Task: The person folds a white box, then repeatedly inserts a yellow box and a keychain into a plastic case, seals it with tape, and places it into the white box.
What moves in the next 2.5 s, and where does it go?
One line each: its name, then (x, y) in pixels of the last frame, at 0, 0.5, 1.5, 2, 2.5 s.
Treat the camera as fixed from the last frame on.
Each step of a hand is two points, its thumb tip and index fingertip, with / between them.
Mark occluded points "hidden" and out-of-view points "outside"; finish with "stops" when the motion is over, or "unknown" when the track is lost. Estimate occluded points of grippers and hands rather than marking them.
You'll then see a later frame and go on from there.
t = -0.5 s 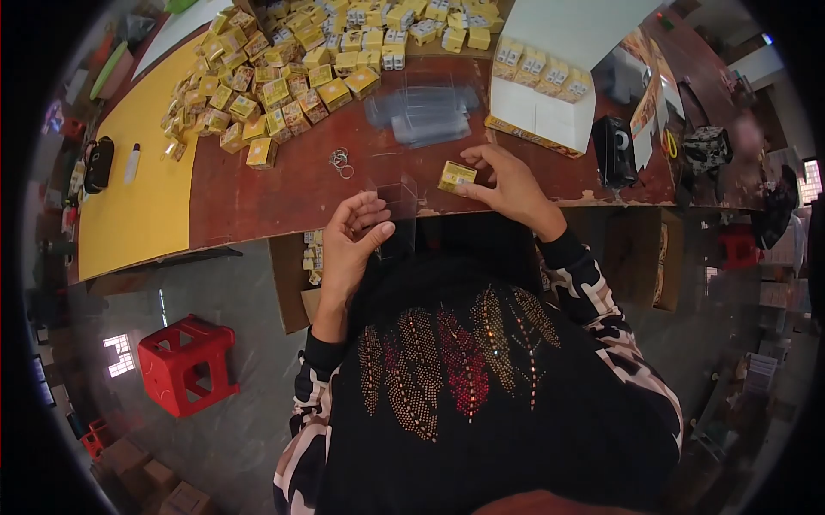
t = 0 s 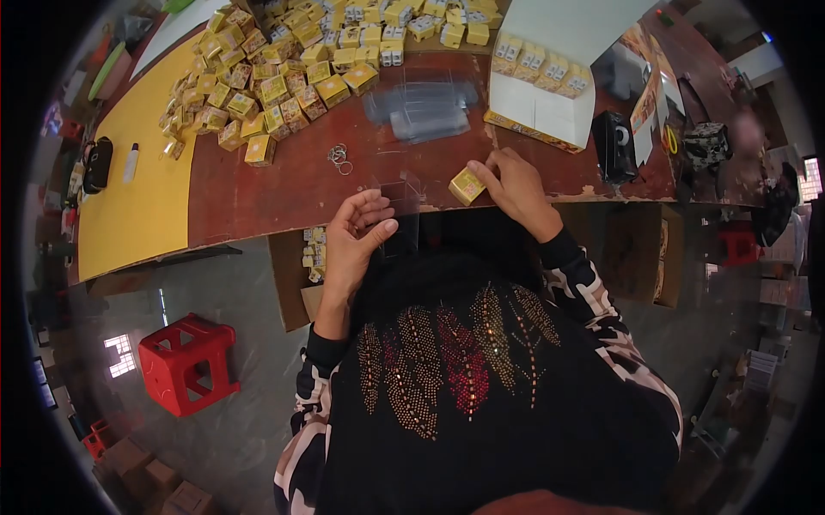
small yellow box: (468, 185) (468, 147) (426, 199) (435, 210) (440, 211)
clear plastic case: (401, 216) (421, 211) (429, 217) (437, 223) (439, 223)
left hand: (394, 222)/(379, 192) (411, 227)/(396, 190) (421, 215)/(408, 177) (432, 219)/(406, 172) (438, 222)/(417, 175)
right hand: (479, 175)/(492, 166) (475, 170)/(479, 131) (441, 200)/(438, 160) (446, 197)/(451, 182) (442, 188)/(445, 184)

